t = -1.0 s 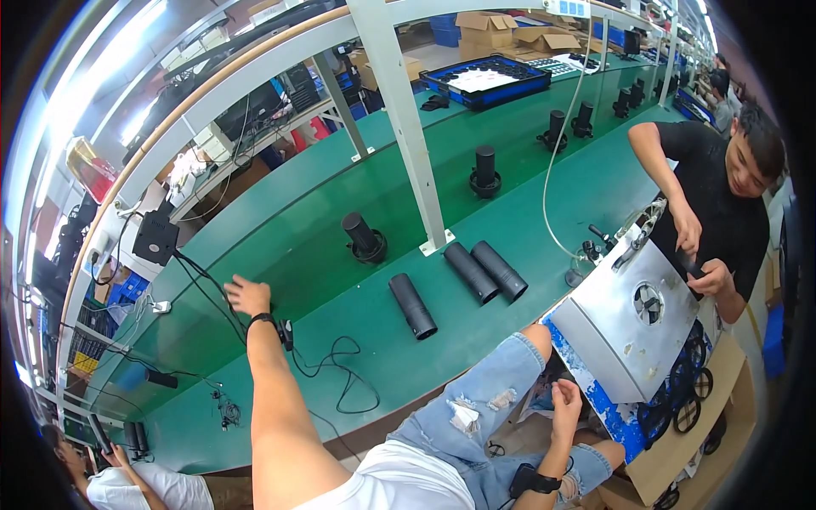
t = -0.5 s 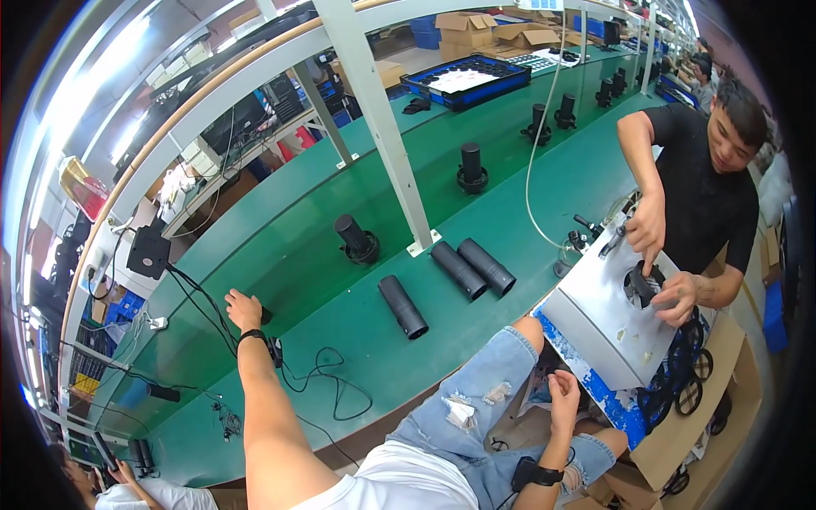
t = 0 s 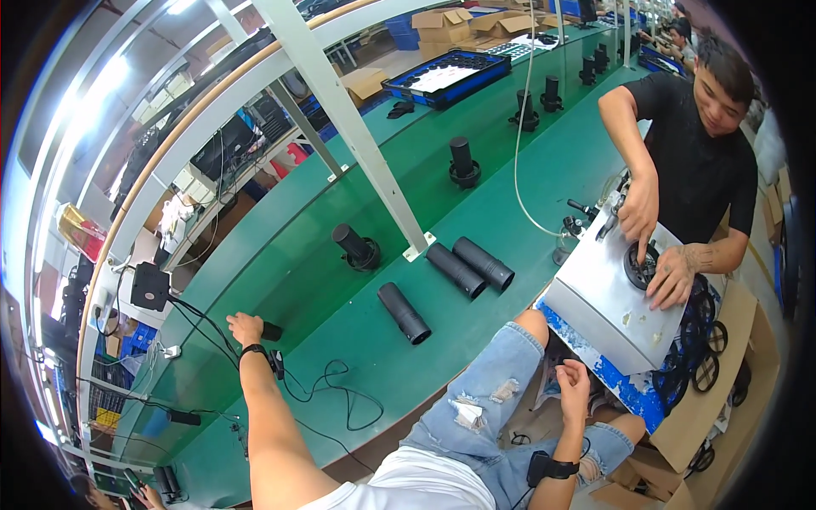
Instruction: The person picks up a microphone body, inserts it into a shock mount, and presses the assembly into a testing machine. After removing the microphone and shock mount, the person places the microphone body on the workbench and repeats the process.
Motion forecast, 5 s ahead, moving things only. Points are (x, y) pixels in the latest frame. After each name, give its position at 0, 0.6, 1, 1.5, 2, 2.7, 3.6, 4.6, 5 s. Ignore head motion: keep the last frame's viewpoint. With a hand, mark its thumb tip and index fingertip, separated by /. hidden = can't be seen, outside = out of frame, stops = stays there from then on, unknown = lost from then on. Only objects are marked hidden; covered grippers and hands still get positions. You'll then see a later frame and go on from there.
black cylindrical microphone body: (267, 330) (320, 291) (519, 375) (616, 355) (680, 292) (667, 259) (688, 254) (339, 252) (373, 237)
black ring shock mount: (643, 265) (643, 265) (643, 265) (643, 265) (643, 265) (643, 265) (656, 258) (353, 266) (383, 251)
left hand: (253, 320)/(237, 313) (295, 266)/(291, 255) (526, 318)/(546, 312) (570, 400)/(580, 359) (567, 346)/(578, 340) (570, 337)/(579, 336) (567, 211)/(563, 197) (351, 260)/(330, 260) (341, 282)/(324, 280)
right hand: (561, 372)/(566, 364) (566, 371)/(571, 362) (554, 370)/(516, 355) (634, 356)/(622, 327) (680, 288)/(694, 261) (650, 235)/(669, 243) (679, 221)/(691, 221) (525, 386)/(534, 377) (523, 383)/(531, 377)

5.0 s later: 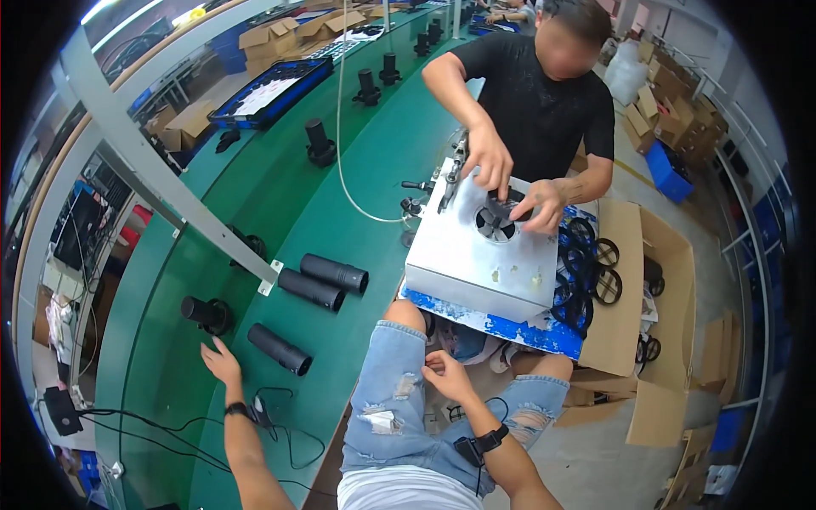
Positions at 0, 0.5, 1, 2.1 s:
left hand: (218, 337)/(203, 340) (240, 355)/(227, 348) stops

